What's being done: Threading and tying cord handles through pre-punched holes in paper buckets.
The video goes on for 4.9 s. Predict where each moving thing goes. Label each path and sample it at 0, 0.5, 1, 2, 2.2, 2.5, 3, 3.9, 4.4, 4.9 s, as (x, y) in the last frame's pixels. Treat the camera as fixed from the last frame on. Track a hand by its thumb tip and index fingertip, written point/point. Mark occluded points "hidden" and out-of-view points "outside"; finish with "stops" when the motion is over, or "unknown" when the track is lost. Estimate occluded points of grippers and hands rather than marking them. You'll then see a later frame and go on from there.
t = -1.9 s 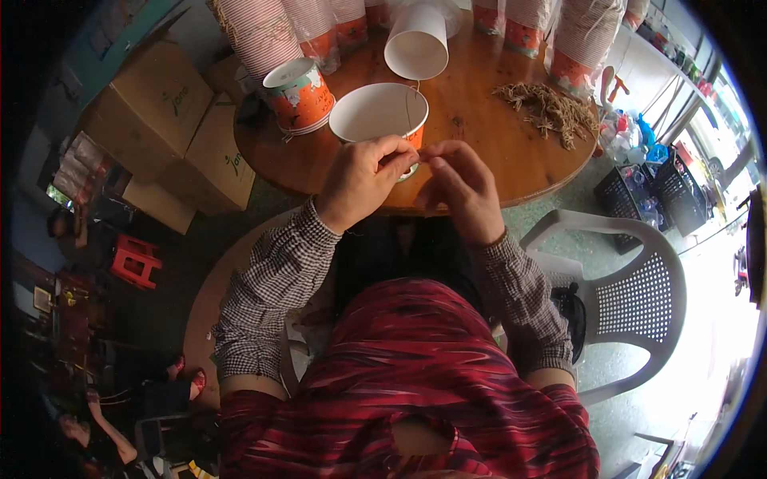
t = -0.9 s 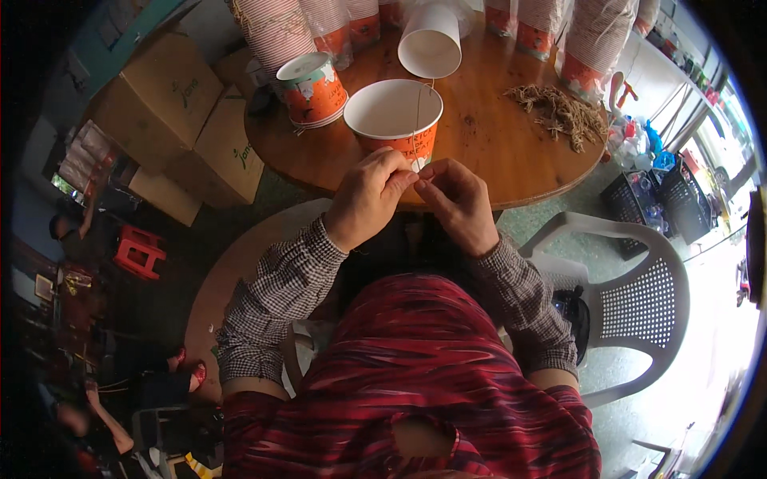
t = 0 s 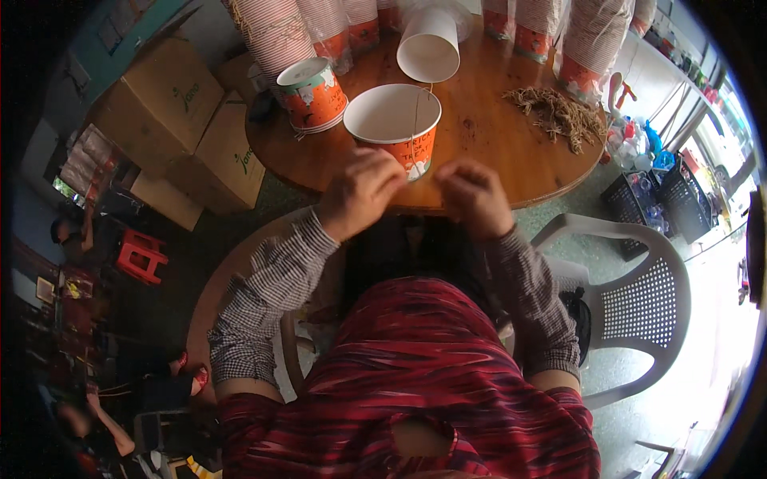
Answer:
orange paper bucket: (393, 128) (397, 131) (423, 169) (403, 136) (405, 135) (406, 134) (425, 135) (408, 135) stops
tan twine cord: (415, 129) (422, 146) (429, 165) (430, 153) (431, 165) (431, 155) (422, 88) (438, 104) stops
left hand: (399, 176)/(397, 171) (356, 132)/(361, 124) (405, 147)/(409, 135) (417, 151)/(424, 138) (418, 149)/(426, 134) (416, 150)/(423, 137) (421, 167)/(429, 159) (418, 150)/(428, 136) stops
right hand: (449, 176)/(444, 177) (609, 104)/(600, 97) (465, 161)/(461, 160) (431, 187)/(434, 178) (423, 201)/(424, 192) (438, 186)/(438, 182) (651, 65)/(642, 45) (439, 165)/(434, 167) (437, 160)/(434, 164) (432, 159)/(429, 164)

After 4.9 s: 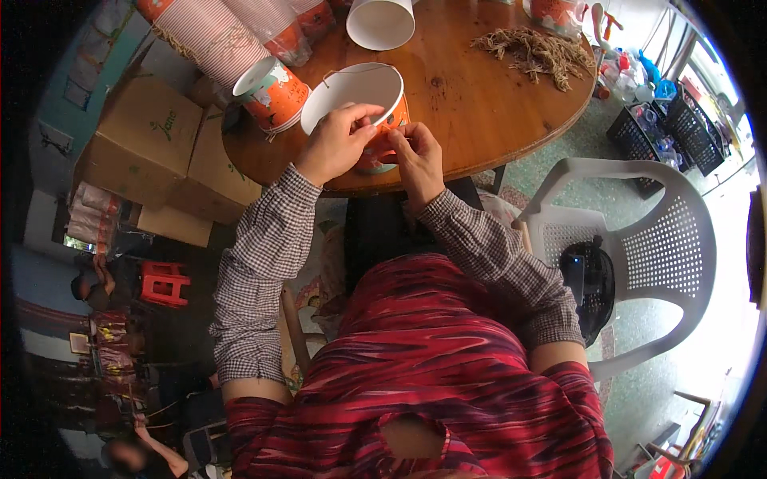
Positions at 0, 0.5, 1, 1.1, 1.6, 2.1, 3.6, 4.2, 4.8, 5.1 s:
orange paper bucket: (357, 113) (367, 114) (362, 126) (362, 126) (363, 120) (369, 118) (389, 116) stops
tan twine cord: (383, 69) (392, 66) (367, 107) (368, 108) (374, 105) (373, 99) (372, 107) (378, 99) (379, 98) (377, 109)
left hand: (374, 128)/(380, 112) (378, 129)/(375, 126) (356, 103)/(357, 102) (354, 99)/(354, 99) (362, 112)/(354, 92) (369, 115)/(360, 93) (369, 112)/(371, 114) stops
right hand: (394, 130)/(394, 136) (425, 108)/(427, 103) (365, 97)/(361, 97) (362, 104)/(358, 103) (368, 90)/(363, 86) (367, 86)/(369, 71) (383, 93)/(369, 77) (384, 96)/(372, 76) (384, 96)/(371, 78) (377, 94)/(366, 77)

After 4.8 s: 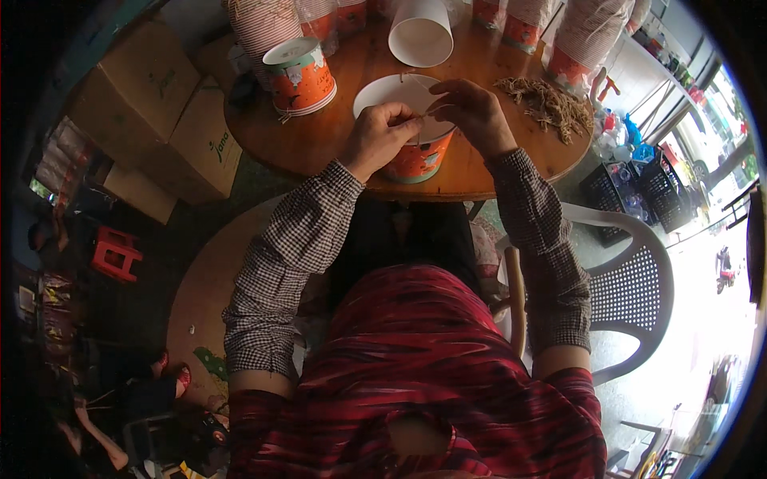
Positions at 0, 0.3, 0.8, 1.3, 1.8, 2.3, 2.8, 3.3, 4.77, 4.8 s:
tan twine cord: (434, 110) (430, 119) (426, 116) (422, 99) (435, 116) (434, 117) (441, 109) (441, 116) (431, 118) (431, 118)
left hand: (420, 121)/(420, 122) (422, 120)/(422, 119) (432, 121)/(426, 121) (424, 113)/(431, 118) (434, 115)/(439, 121) (422, 118)/(425, 120) (432, 125)/(438, 129) (427, 122)/(425, 125) stops
right hand: (440, 110)/(434, 90) (437, 106)/(431, 88) (434, 108)/(427, 95) (451, 96)/(446, 98) (449, 112)/(445, 109) (460, 126)/(460, 120) (443, 119)/(440, 117) (439, 131)/(437, 132) (441, 127)/(439, 119) (439, 128)/(437, 120)

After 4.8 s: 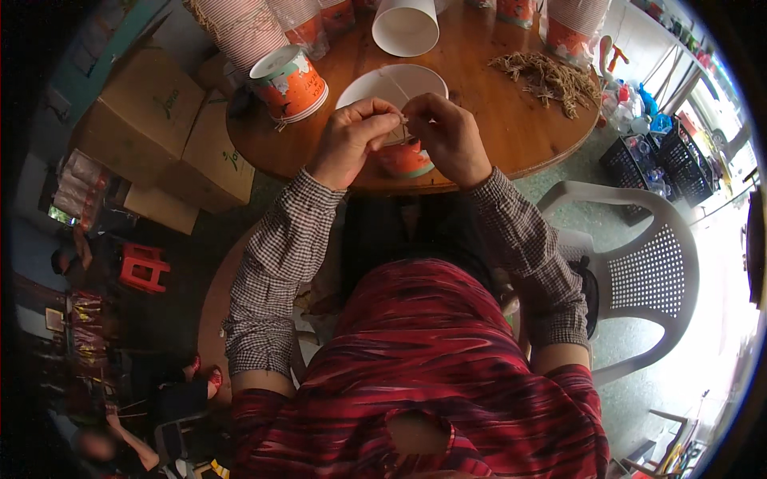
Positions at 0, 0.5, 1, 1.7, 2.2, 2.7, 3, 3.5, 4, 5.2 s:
orange paper bucket: (394, 119) (400, 122) (399, 124) (399, 119) (396, 119) (398, 123) (405, 120) (401, 120) (414, 124) (413, 116)
tan twine cord: (404, 110) (403, 103) (392, 75) (409, 99) (410, 101) (422, 103) (416, 110) (417, 97) (428, 87) (448, 112)
left hand: (394, 114)/(399, 116) (390, 108)/(403, 113) (395, 112)/(408, 112) (402, 111)/(413, 109) (401, 120)/(409, 118) (408, 136)/(413, 130) (383, 123)/(387, 118) (407, 123)/(405, 112) (399, 116)/(397, 113) (410, 132)/(409, 125)
right hand: (414, 119)/(412, 112) (410, 116)/(408, 106) (425, 106)/(414, 105) (418, 112)/(414, 108) (424, 112)/(417, 108) (431, 110)/(431, 107) (426, 110)/(424, 107) (422, 108)/(418, 106) (415, 110)/(406, 93) (448, 151)/(451, 145)

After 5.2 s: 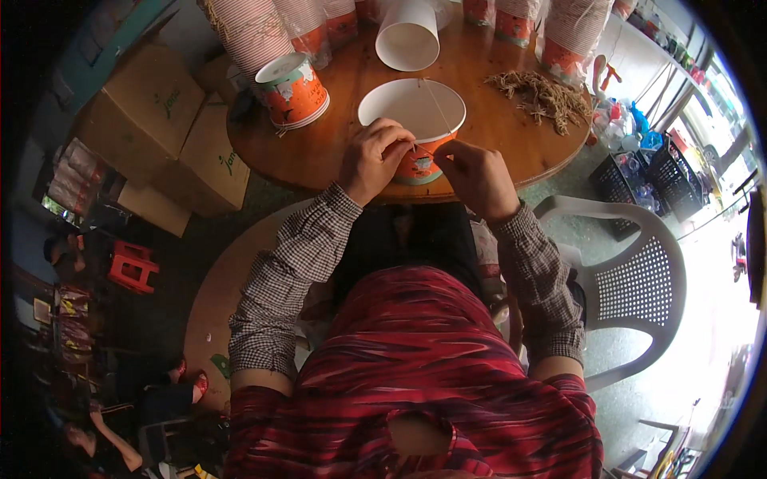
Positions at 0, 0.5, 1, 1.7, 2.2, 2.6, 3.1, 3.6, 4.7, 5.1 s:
orange paper bucket: (413, 128) (408, 129) (418, 133) (406, 125) (389, 109) (350, 67) (284, 57) (288, 84) stops
tan twine cord: (446, 126) (454, 124) (453, 120) (429, 161) (404, 129) (337, 56) (265, 79) (271, 108) hidden hidden
left hand: (410, 144)/(409, 137) (407, 150)/(409, 143) (399, 151)/(400, 147) (389, 143)/(395, 125) (354, 132)/(348, 127) (324, 103)/(326, 104) (336, 159)/(332, 149) (340, 159)/(335, 150) (340, 161)/(334, 151) (367, 126)/(362, 113)
right hand: (444, 163)/(448, 157) (460, 145)/(458, 137) (456, 121)/(454, 105) (452, 190)/(442, 171) (437, 164)/(442, 155) (392, 86)/(397, 83) (298, 45)/(302, 41) (285, 71)/(288, 64) (304, 74)/(303, 63) (443, 79)/(445, 78)

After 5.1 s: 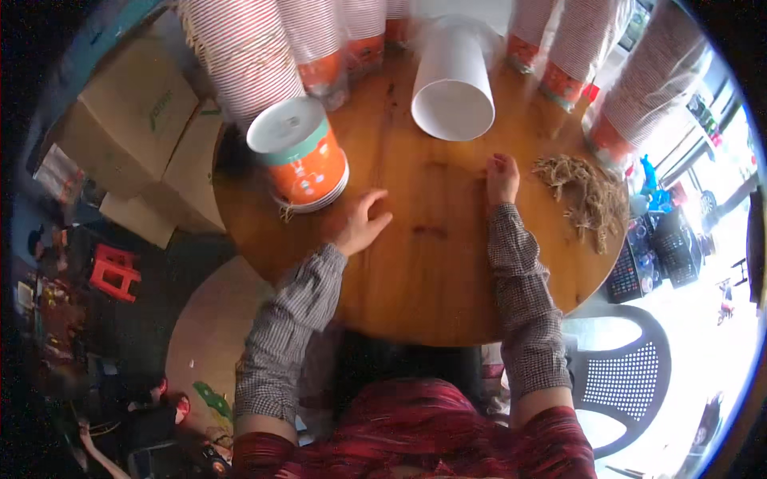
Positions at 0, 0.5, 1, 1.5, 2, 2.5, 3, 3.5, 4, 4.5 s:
orange paper bucket: (453, 108) (459, 107) (456, 109) (455, 119) (442, 141) (442, 139) (441, 137) (469, 147) (467, 143) (459, 142)
left hand: (389, 216)/(385, 194) (408, 122)/(403, 119) (418, 123)/(411, 126) (419, 139)/(415, 133) (390, 155)/(374, 133) (440, 186)/(449, 170) (468, 210)/(474, 193) (468, 216)/(467, 186) (472, 196)/(470, 186) (504, 220)/(504, 206)
right hand: (487, 158)/(489, 155) (484, 135)/(491, 134) (484, 134)/(490, 136) (485, 156)/(491, 136) (560, 174)/(562, 176) (559, 174)/(561, 176) (556, 175)/(558, 178) (564, 173)/(567, 177) (556, 180)/(556, 181) (522, 214)/(518, 212)

